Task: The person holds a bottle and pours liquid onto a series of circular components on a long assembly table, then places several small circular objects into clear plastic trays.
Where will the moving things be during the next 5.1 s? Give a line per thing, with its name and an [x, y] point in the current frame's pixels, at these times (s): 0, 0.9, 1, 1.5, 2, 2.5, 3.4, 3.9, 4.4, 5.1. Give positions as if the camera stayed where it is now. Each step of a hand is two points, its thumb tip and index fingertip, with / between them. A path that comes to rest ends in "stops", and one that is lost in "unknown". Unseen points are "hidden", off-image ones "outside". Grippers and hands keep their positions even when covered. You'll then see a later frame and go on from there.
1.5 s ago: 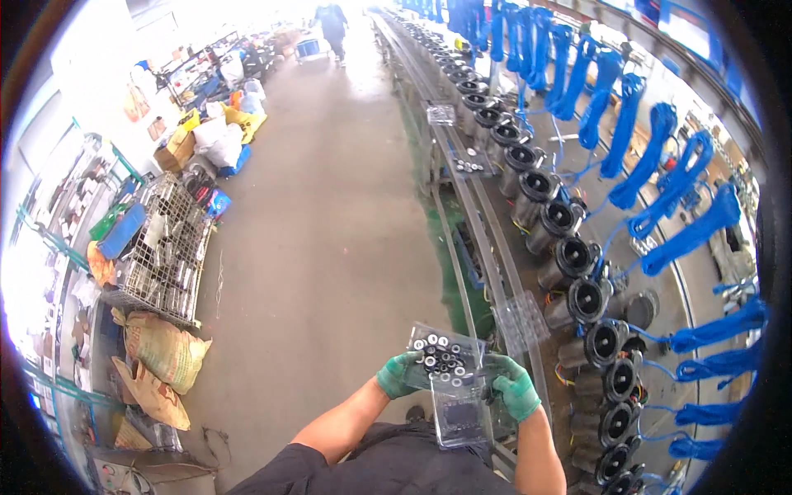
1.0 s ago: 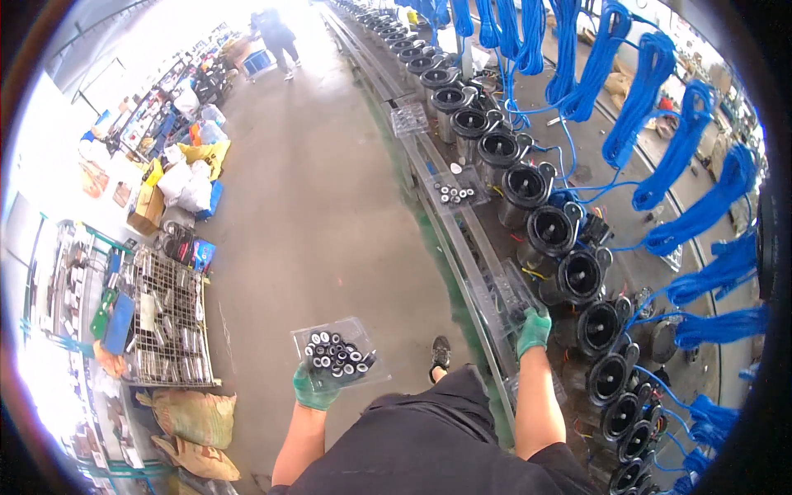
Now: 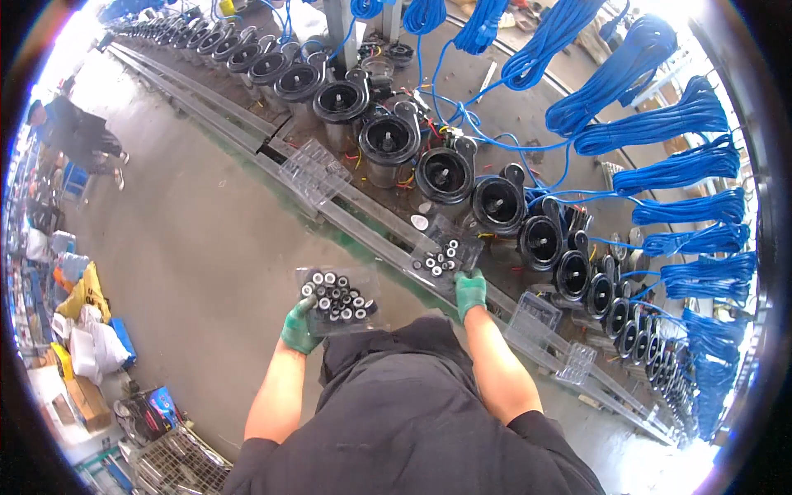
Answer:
clear plastic tray full of ring seals: [338, 298] [420, 265] [422, 265] [429, 270] [416, 267] [263, 229] [287, 140] [262, 127] stops
clear plastic tray / tray stack: [444, 257] [459, 273] [460, 273] [470, 278] [503, 274] [356, 245] [307, 174] [365, 213] [358, 201] [326, 179]
clear moulded plastic tray lid: [314, 172] [314, 172] [314, 172] [314, 172] [314, 172] [314, 172] [314, 172] [314, 172] [328, 181] [320, 188]
left hand: [312, 294]/[336, 282] [407, 255]/[431, 255] [411, 255]/[435, 256] [412, 256]/[434, 256] [400, 255]/[422, 244] [236, 229]/[264, 211] [273, 120]/[272, 124] [286, 158]/[285, 146] [324, 180]/[319, 159] [319, 167]/[325, 172]
right hand: [457, 272]/[462, 265] [480, 289]/[482, 266] [480, 289]/[482, 266] [492, 292]/[489, 256] [533, 292]/[527, 259] [404, 251]/[399, 245] [379, 209]/[385, 202] [411, 262]/[410, 256] [395, 240]/[401, 230] [357, 201]/[360, 190]

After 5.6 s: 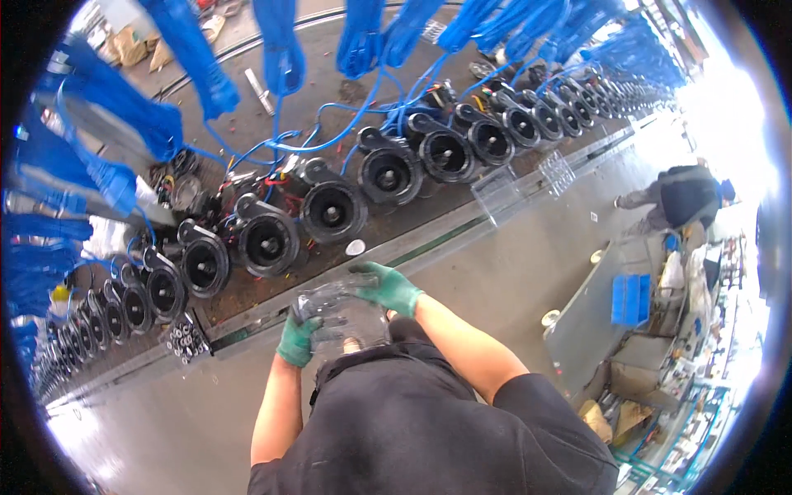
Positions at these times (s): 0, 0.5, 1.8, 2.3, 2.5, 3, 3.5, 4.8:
clear plastic tray / tray stack: [337, 312] [496, 224] [541, 182] [623, 179] [628, 181] [623, 131] [634, 135] [650, 123]
left hand: [324, 320]/[324, 292] [479, 233]/[461, 222] [539, 187]/[521, 174] [619, 176]/[608, 155] [628, 174]/[619, 166] [621, 130]/[613, 124] [634, 133]/[624, 127] [652, 122]/[645, 118]
right hand: [357, 288]/[351, 268] [507, 210]/[507, 192] [551, 175]/[551, 167] [631, 179]/[630, 180] [633, 183]/[633, 181] [628, 130]/[628, 129] [640, 134]/[636, 135] [653, 122]/[647, 122]

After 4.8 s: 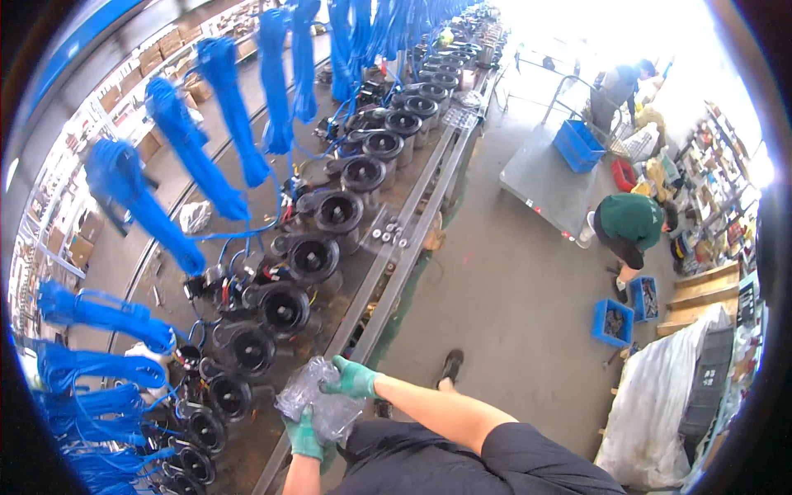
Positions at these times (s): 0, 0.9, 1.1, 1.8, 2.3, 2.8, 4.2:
clear plastic tray / tray stack: [319, 398] [524, 174] [538, 148] [509, 118] [499, 121] [485, 112] [449, 163]
left hand: [312, 404]/[298, 391] [519, 172]/[492, 166] [527, 146]/[506, 143] [515, 119]/[479, 111] [501, 121]/[477, 121] [490, 107]/[457, 107] [451, 157]/[433, 169]
right hand: [321, 392]/[331, 360] [537, 174]/[531, 167] [549, 146]/[546, 142] [518, 119]/[506, 109] [510, 118]/[493, 108] [496, 114]/[480, 105] [464, 141]/[457, 143]

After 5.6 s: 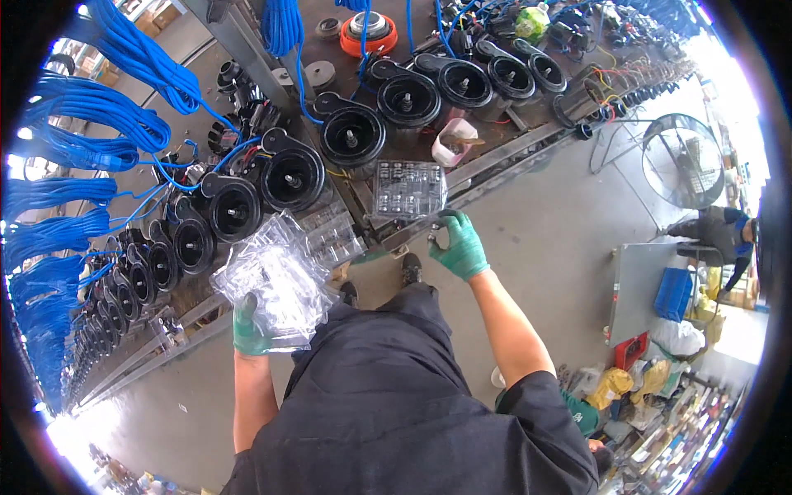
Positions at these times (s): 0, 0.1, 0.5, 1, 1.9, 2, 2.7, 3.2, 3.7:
clear plastic tray / tray stack: [275, 282] [277, 286] [274, 293] [283, 295] [284, 296] [283, 296] [281, 297] [252, 310] [253, 345]
small ring seal: [439, 234] [444, 233] [447, 226] [438, 215] [432, 208] [434, 205] hidden hidden hidden
left hand: [251, 297]/[263, 269] [253, 300]/[263, 273] [252, 308]/[265, 280] [263, 312]/[273, 279] [261, 315]/[268, 283] [260, 315]/[266, 284] [259, 318]/[263, 287] [235, 332]/[245, 305] [239, 358]/[242, 332]
right hand: [436, 241]/[441, 219] [440, 234]/[445, 216] [436, 232]/[442, 212] [437, 225]/[431, 202] [423, 214]/[431, 202] [422, 211]/[430, 202] [427, 208]/[439, 196] [435, 223]/[433, 208] [378, 234]/[381, 219]

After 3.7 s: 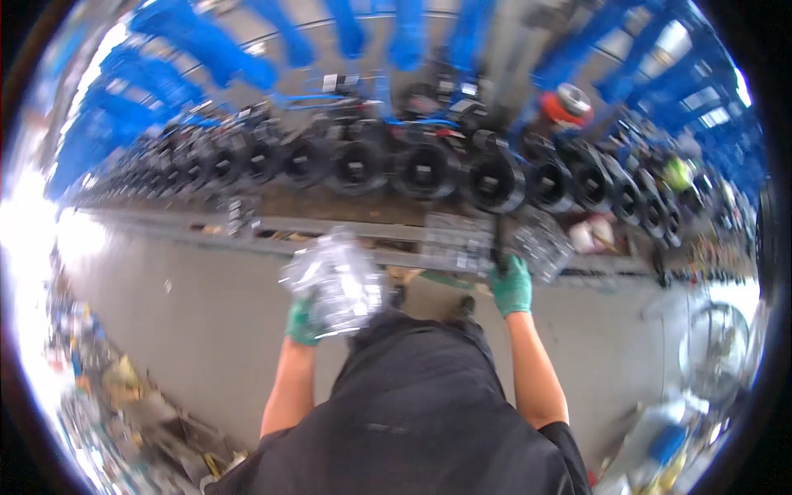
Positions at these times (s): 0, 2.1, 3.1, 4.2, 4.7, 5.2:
clear plastic tray / tray stack: [334, 283] [657, 422] [663, 461] [670, 478] [685, 465] [706, 437]
left hand: [316, 286]/[328, 266] [659, 417]/[671, 406] [670, 454]/[671, 451] [684, 450]/[680, 445] [695, 430]/[692, 427] [703, 407]/[701, 403]
right hand: [495, 266]/[504, 257] [659, 429]/[656, 426] [660, 467]/[656, 469] [669, 482]/[667, 481] [684, 470]/[683, 469] unknown

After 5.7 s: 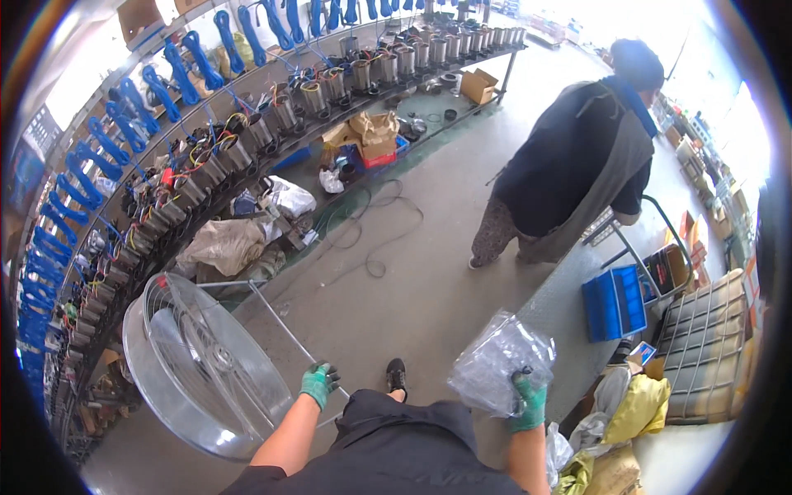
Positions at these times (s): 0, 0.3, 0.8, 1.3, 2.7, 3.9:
clear plastic tray / tray stack: [501, 364] [516, 303] [494, 172] [527, 124] [579, 79] [579, 49]
small ring seal: hidden hidden hidden hidden [536, 73] [490, 47]
left hand: [325, 364]/[326, 360] [323, 322]/[322, 320] [305, 322]/[303, 319] [377, 196]/[375, 197] [538, 72]/[537, 74] [494, 47]/[489, 48]
right hand: [516, 375]/[524, 351] [531, 312]/[539, 295] [506, 176]/[506, 174] [535, 126]/[540, 125] [581, 77]/[586, 83] [581, 47]/[582, 49]

